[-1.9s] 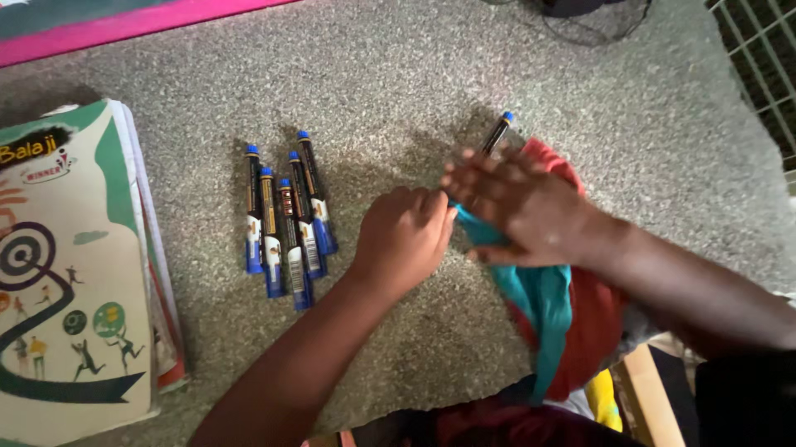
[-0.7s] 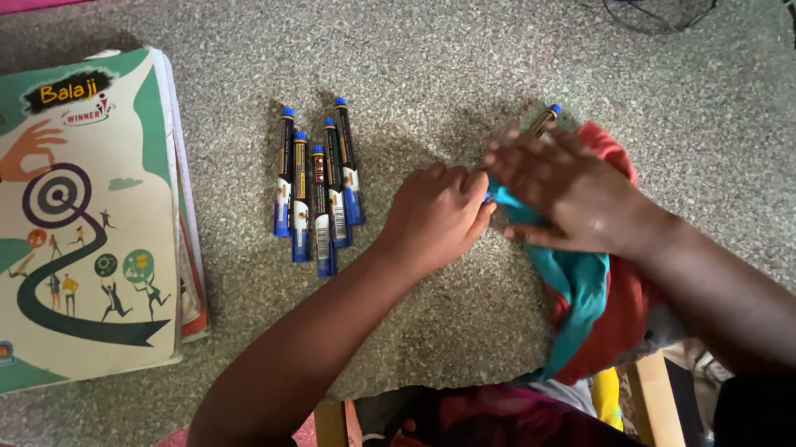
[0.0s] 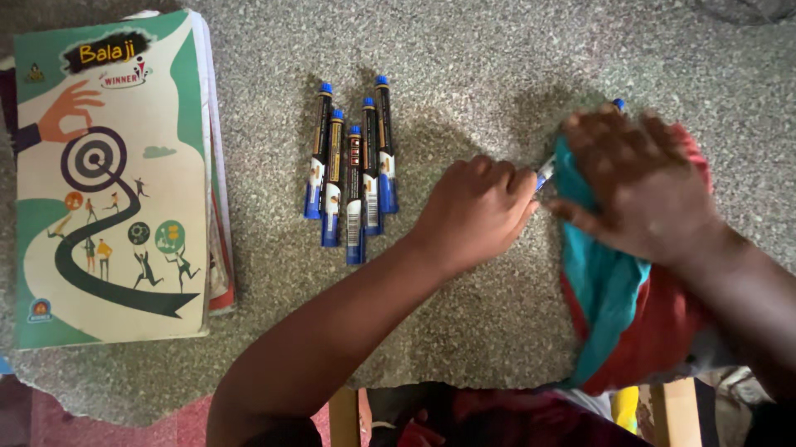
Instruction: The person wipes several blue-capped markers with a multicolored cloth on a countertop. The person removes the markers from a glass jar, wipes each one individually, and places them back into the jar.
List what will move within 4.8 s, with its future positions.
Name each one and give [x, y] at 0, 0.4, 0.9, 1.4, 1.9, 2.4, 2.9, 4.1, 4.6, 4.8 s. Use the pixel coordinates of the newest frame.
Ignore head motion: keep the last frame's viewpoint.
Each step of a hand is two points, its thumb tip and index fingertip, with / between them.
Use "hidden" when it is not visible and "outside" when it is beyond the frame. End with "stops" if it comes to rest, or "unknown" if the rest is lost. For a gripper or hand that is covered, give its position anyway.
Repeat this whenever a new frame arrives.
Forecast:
teal, red and grey cloth: [628, 279] [639, 276] [656, 268] [646, 274] [648, 291] [658, 265] [658, 263] [642, 264] [651, 261] [659, 254]
blue-capped marker: [572, 151] [566, 149] [575, 146] [566, 136] [566, 140] [576, 164] [580, 166] hidden hidden hidden
left hand: [533, 207]/[518, 190] [531, 206]/[513, 194] [536, 195]/[508, 192] [536, 196]/[508, 198] [533, 194]/[533, 174] [525, 196]/[532, 186] [519, 202]/[524, 183] [496, 25]/outside [336, 113]/[313, 105] [306, 118]/[289, 117]
right hand: [552, 201]/[574, 122] [560, 195]/[577, 121] [585, 165]/[625, 81] [566, 196]/[579, 109] [552, 219]/[557, 141] [628, 146]/[638, 86] [645, 138]/[655, 87] [634, 147]/[647, 89] [634, 150]/[639, 96] [640, 145]/[643, 84]

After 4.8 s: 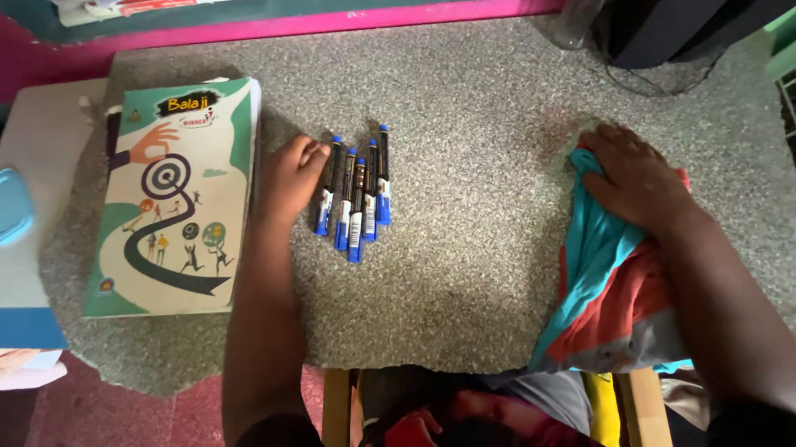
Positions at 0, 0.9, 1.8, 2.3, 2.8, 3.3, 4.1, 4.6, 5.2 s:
teal, red and grey cloth: [616, 271] [612, 266] [583, 292] [591, 284] [554, 280] [564, 279] [580, 268] [574, 272] [592, 263]
blue-capped marker: [328, 186] [334, 132] [510, 260] [496, 205] [502, 191] [495, 186] [499, 188] [501, 186] [503, 182]
left hand: [329, 149]/[316, 149] [308, 140]/[325, 128] [493, 242]/[508, 210] [451, 201]/[443, 197] [471, 229]/[455, 213] [473, 224]/[454, 214] [478, 230]/[459, 216] [478, 229]/[458, 216] [475, 220]/[456, 215]
right hand: [591, 179]/[589, 134] [589, 176]/[587, 133] [508, 216]/[504, 186] [557, 194]/[572, 177] [499, 218]/[492, 198] [497, 214]/[493, 193] [527, 188]/[545, 144] [506, 212]/[504, 170] [541, 179]/[562, 142]

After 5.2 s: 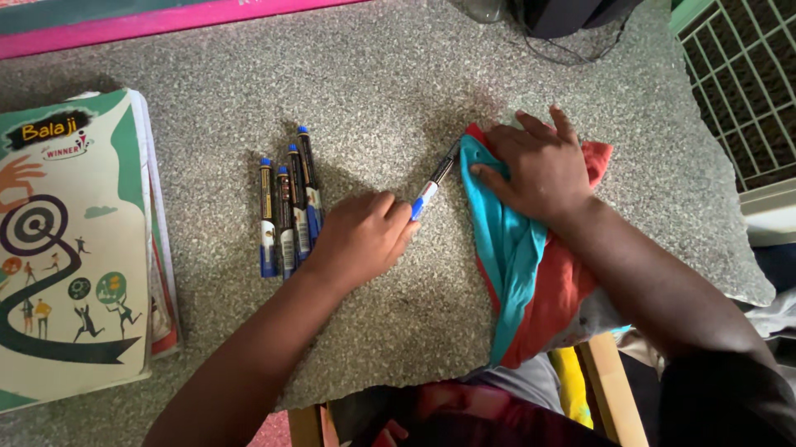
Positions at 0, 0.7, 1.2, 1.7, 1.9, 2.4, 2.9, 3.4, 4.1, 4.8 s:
teal, red and grey cloth: [537, 251] [519, 269] [513, 285] [513, 285] [540, 252] [523, 274] [538, 264] [533, 267] [523, 267] [527, 274]
blue-capped marker: [438, 180] [427, 177] [434, 195] [440, 184] [454, 167] [438, 196] [434, 195] [433, 205] [424, 198] [439, 190]
left hand: [416, 228]/[394, 225] [412, 227]/[395, 213] [406, 225]/[395, 217] [406, 222]/[395, 218] [411, 219]/[400, 208] [409, 224]/[403, 214] [407, 221]/[400, 215] [422, 247]/[411, 217] [408, 229]/[404, 207] [415, 230]/[390, 233]
right hand: [476, 172]/[491, 130] [438, 215]/[449, 163] [439, 225]/[424, 179] [447, 221]/[418, 182] [484, 186]/[463, 130] [463, 218]/[446, 193] [477, 197]/[446, 155] [454, 227]/[443, 166] [439, 238]/[423, 182] [438, 234]/[431, 172]

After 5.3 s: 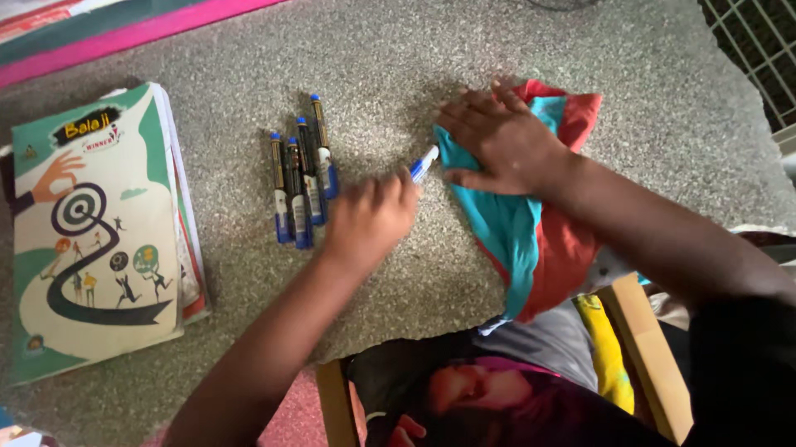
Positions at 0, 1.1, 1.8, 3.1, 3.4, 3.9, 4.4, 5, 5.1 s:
teal, red and grey cloth: [532, 209] [528, 221] [522, 219] [521, 222] [524, 221] [517, 228] [520, 232] [519, 228] [523, 217]
blue-capped marker: [439, 148] [434, 166] [421, 160] [435, 168] stops
left hand: [412, 185]/[399, 175] [425, 280]/[431, 266] [430, 232]/[418, 161] [414, 218]/[416, 191] [422, 218]/[417, 190] [423, 219]/[416, 182] [425, 220]/[421, 188] stops
right hand: [447, 184]/[440, 123] [447, 191]/[432, 125] [446, 208]/[424, 150] [441, 230]/[420, 167] [438, 221]/[419, 157] [443, 227]/[421, 170] [444, 223]/[424, 165] [439, 214]/[424, 155] [441, 191]/[434, 129]

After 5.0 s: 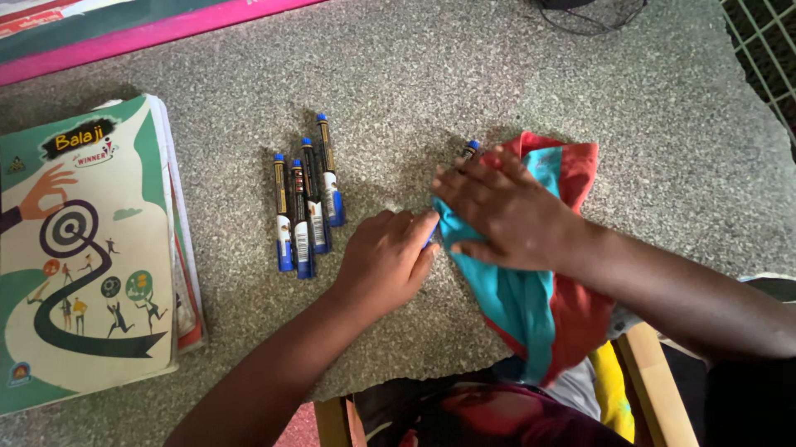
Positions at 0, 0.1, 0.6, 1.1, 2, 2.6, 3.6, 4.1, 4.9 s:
teal, red and grey cloth: [537, 263] [541, 250] [553, 242] [539, 273] [556, 242] [541, 259] [559, 243] [565, 245] [557, 246]
blue-capped marker: [448, 194] [447, 193] [444, 196] [447, 184] [436, 193] [443, 216] [420, 49] outside outside
left hand: [436, 249]/[435, 216] [434, 248]/[434, 214] [436, 249]/[422, 229] [441, 243]/[421, 222] [444, 250]/[417, 239] [438, 270]/[429, 244] [326, 59]/[322, 70] unknown
right hand: [452, 243]/[437, 180] [454, 219]/[448, 153] [456, 214]/[449, 156] [454, 265]/[433, 200] [468, 222]/[463, 157] [458, 241]/[433, 177] [482, 186]/[476, 152] [486, 190]/[476, 161] [484, 197]/[477, 169]

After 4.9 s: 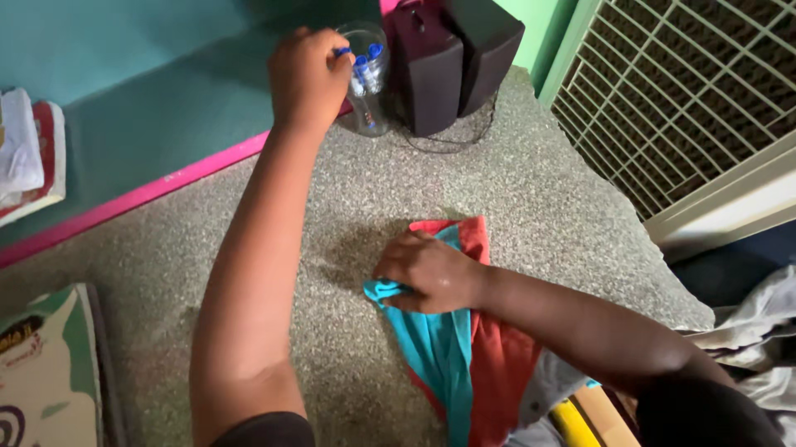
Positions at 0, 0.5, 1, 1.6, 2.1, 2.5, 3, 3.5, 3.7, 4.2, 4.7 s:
teal, red and grey cloth: [463, 335] [464, 331] [471, 335] [482, 339] [479, 340] [473, 342] [483, 340] [484, 330] [494, 327] [492, 345] [487, 352]
blue-capped marker: [216, 380] [216, 380] [236, 372] [277, 332] [367, 286] [387, 287] [381, 284] [380, 276] [385, 280] [397, 286] [386, 280]
left hand: [349, 55]/[342, 46] [257, 267]/[215, 277] [258, 330]/[231, 307] [310, 312]/[323, 291] [384, 324]/[383, 299] [386, 332]/[380, 327] [376, 329]/[376, 323] [372, 320]/[365, 316] [372, 311]/[363, 307] stops
right hand: [389, 306]/[377, 282] [391, 306]/[379, 280] [396, 304]/[382, 275] [399, 298]/[385, 272] [400, 274]/[383, 249] [391, 309]/[363, 256] [410, 304]/[367, 254] [402, 294]/[369, 252] [424, 290]/[383, 239] [422, 301]/[384, 276] [401, 300]/[382, 285]

